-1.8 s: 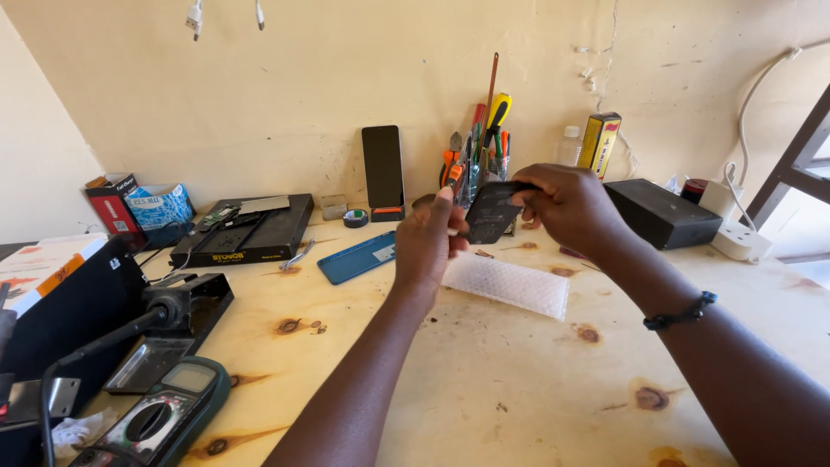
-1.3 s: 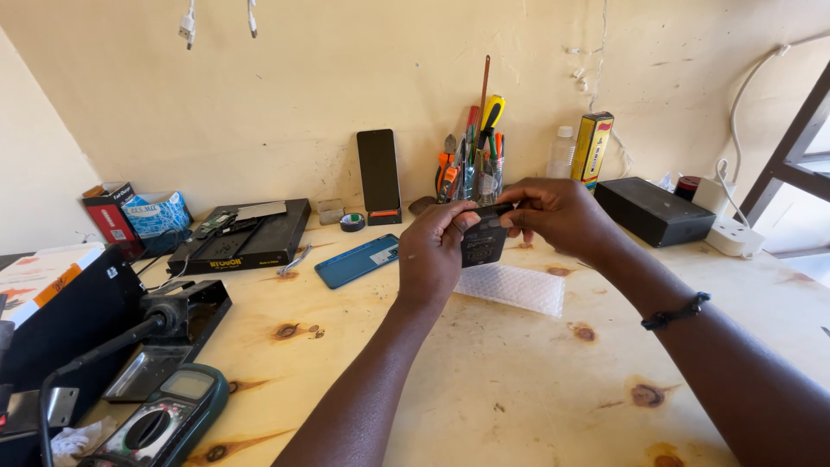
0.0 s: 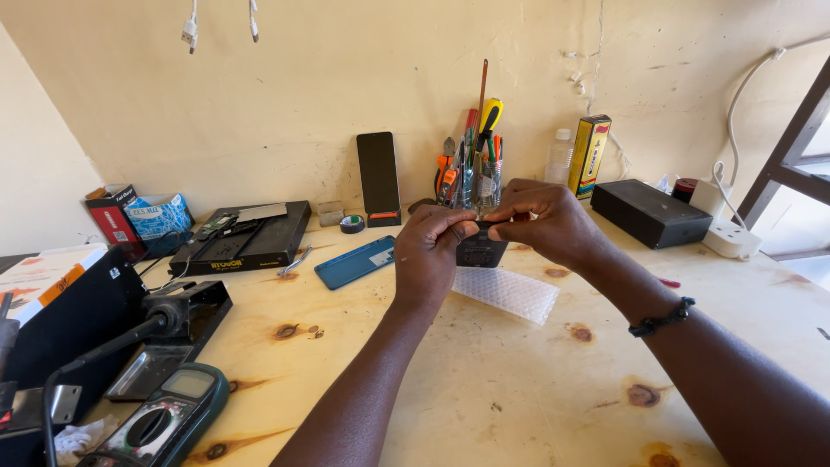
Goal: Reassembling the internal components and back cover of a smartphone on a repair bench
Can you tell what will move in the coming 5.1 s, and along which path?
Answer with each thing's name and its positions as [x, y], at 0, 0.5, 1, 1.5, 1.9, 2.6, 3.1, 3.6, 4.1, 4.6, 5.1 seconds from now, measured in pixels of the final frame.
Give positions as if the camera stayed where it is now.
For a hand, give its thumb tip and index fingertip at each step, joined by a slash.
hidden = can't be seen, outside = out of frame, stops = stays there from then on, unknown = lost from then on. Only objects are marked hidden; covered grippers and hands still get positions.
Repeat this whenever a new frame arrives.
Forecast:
black smartphone body with exposed battery: [481, 245] [477, 244] [480, 247] [480, 244] [480, 245] [477, 240] [480, 239] [479, 233] [468, 219] [488, 232] [529, 258]
left hand: [475, 220]/[472, 209] [472, 220]/[468, 211] [475, 222]/[468, 198] [469, 226]/[467, 199] [468, 229]/[467, 206] [456, 224]/[455, 205] [448, 229]/[459, 210] [429, 216]/[434, 201] [413, 208]/[417, 193] [462, 216]/[475, 202] [472, 248]/[492, 223]
right hand: [494, 230]/[483, 218] [488, 239]/[481, 215] [487, 230]/[478, 214] [490, 225]/[479, 210] [487, 228]/[477, 213] [505, 231]/[501, 219] [502, 229]/[496, 216] [495, 217]/[486, 208] [525, 273]/[504, 253] [508, 211]/[508, 238] [517, 237]/[520, 219]

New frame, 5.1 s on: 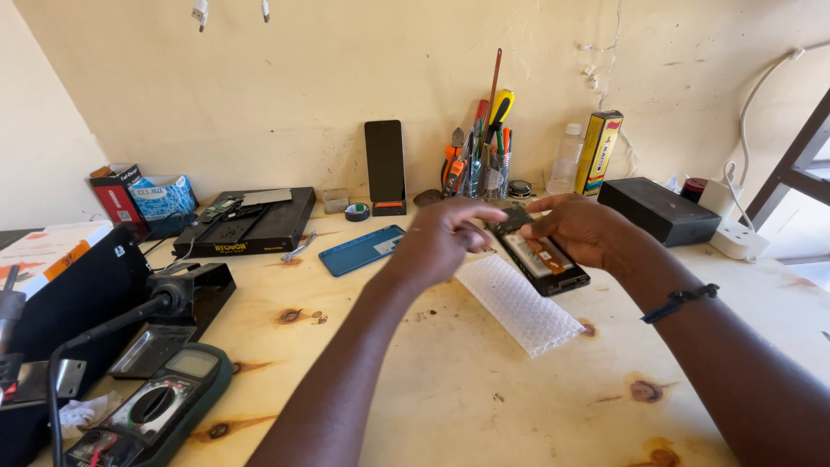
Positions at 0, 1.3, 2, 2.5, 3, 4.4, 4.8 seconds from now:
black smartphone body with exposed battery: [536, 253] [499, 293] stops
blue phone back cover: [363, 250] [363, 250] [363, 250] [363, 250] [360, 250] [307, 223] [298, 220]
tiny phone side button strip: [485, 249] [485, 249] [485, 249] [485, 249] hidden [397, 312] [368, 272]
left hand: [479, 241]/[501, 216] [325, 234]/[329, 232] [321, 237]/[325, 234] [324, 240]/[329, 240] [335, 257]/[321, 246] [268, 234]/[275, 229] [264, 233]/[275, 231]
right hand: [523, 232]/[526, 213] [472, 263]/[468, 246] [414, 273]/[416, 273] [510, 219]/[500, 218] [477, 250]/[492, 256] [404, 316]/[404, 317] [370, 274]/[373, 277]

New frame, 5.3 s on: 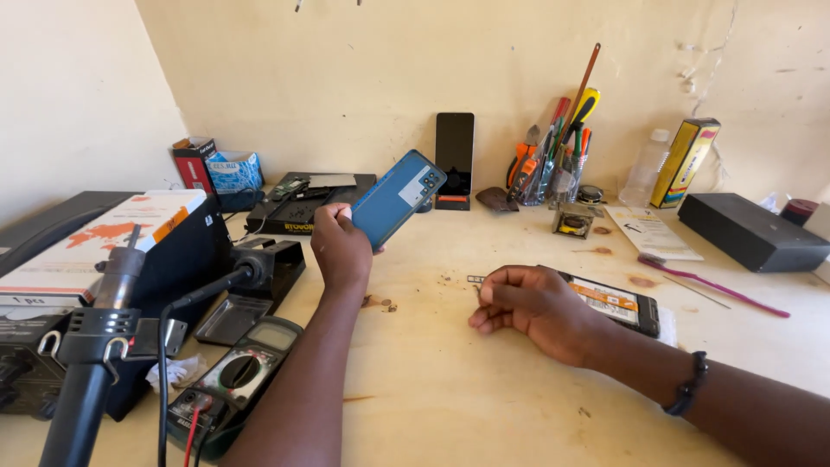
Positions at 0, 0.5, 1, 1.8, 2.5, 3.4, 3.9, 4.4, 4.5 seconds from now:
blue phone back cover: [396, 200] [389, 208] [392, 206] [401, 215] [409, 210] [479, 286] [479, 299] stops
tiny phone side button strip: [477, 291] [412, 257] [485, 237] [471, 261] [431, 264] [505, 307] hidden hidden hidden
left hand: [342, 213]/[351, 211] [339, 221]/[345, 219] [343, 221]/[348, 217] [350, 221]/[356, 218] [362, 217]/[364, 206] [453, 282]/[451, 269] [454, 299]/[450, 282] stops
right hand: [482, 293]/[480, 296] [412, 258]/[411, 259] [486, 239]/[483, 242] [473, 259]/[471, 261] [434, 267]/[433, 268] [512, 304]/[514, 306] [504, 320]/[510, 316] [501, 321]/[505, 318] [500, 322]/[504, 319]

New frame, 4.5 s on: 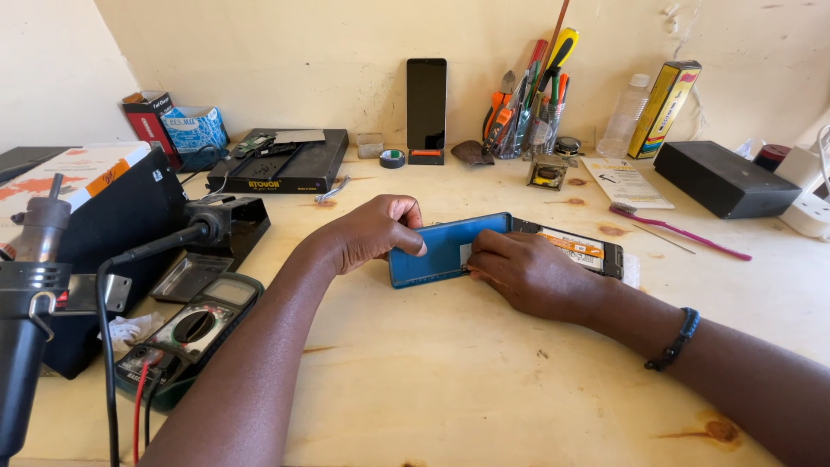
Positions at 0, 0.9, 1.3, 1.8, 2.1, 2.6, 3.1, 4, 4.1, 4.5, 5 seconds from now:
blue phone back cover: [449, 250] [452, 251] [450, 251] [452, 225] [457, 218] [464, 217] [465, 217] [467, 216] [468, 216] [467, 210] [466, 196]
left hand: [422, 251]/[418, 232] [421, 253]/[421, 234] [425, 251]/[421, 233] [423, 227]/[418, 212] [426, 219]/[423, 205] [438, 218]/[433, 205] [437, 217]/[432, 204] [441, 216]/[434, 203] [439, 215]/[434, 201] [432, 210]/[431, 196] [437, 186]/[430, 170]
right hand: [467, 271]/[472, 269] [470, 268]/[477, 272] [481, 264]/[481, 267] [499, 237]/[493, 235] [511, 227]/[499, 226] [500, 232]/[491, 230] [500, 234]/[490, 234] [499, 237]/[485, 236] [504, 235]/[487, 236] [546, 197]/[540, 189] [524, 198]/[524, 195]

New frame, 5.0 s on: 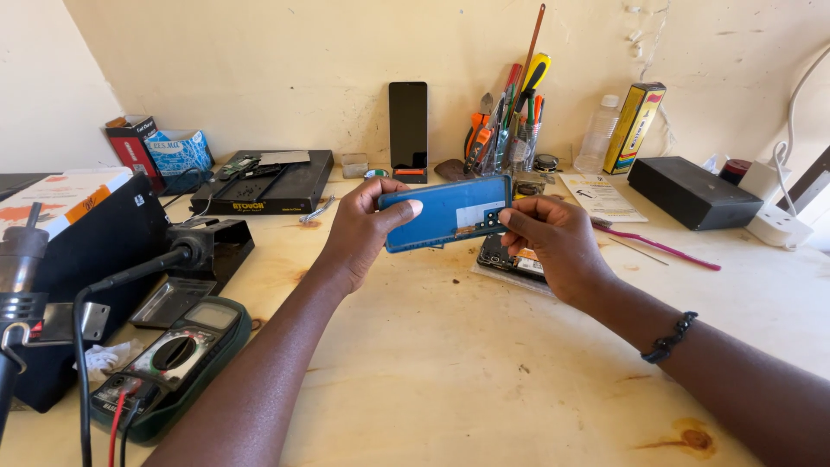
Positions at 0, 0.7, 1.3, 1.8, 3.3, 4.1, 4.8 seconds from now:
blue phone back cover: [445, 214] [431, 203] [432, 205] [425, 201] [429, 203] [435, 208] [436, 211]
right hand: [502, 215]/[502, 212] [508, 220]/[511, 204] [491, 232]/[489, 203] [473, 208]/[469, 191] [475, 219]/[469, 216] [468, 230]/[459, 227] [466, 231]/[457, 226]

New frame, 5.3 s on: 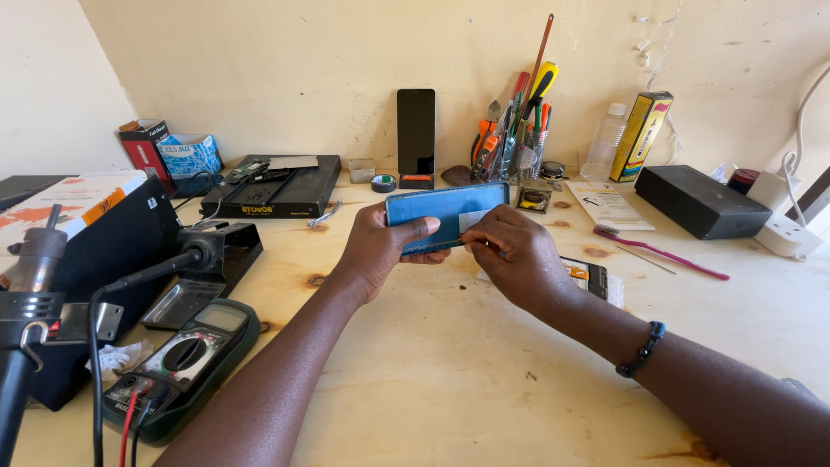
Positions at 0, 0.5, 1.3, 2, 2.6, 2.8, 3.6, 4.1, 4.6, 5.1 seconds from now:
blue phone back cover: [447, 218] [444, 213] [446, 209] [442, 200] [447, 204] [433, 196] [430, 208] [434, 206] stops
thin metal tweezers: hidden hidden hidden hidden hidden hidden [510, 132] [551, 66] [518, 229] [502, 258]
left hand: [438, 223]/[433, 203] [433, 218]/[427, 198] [432, 208]/[427, 194] [429, 203]/[420, 189] [436, 206]/[430, 193] [423, 202]/[415, 193] [420, 211]/[418, 206] [423, 211]/[420, 207] [422, 213]/[416, 198] [432, 211]/[427, 188]
right hand: [474, 237]/[462, 233] [479, 242]/[465, 233] [477, 232]/[462, 229] [493, 227]/[486, 214] [472, 245]/[460, 224] [471, 251]/[454, 220] [513, 128]/[510, 128] [538, 81]/[542, 84] [488, 228]/[497, 226] [469, 243]/[465, 241]

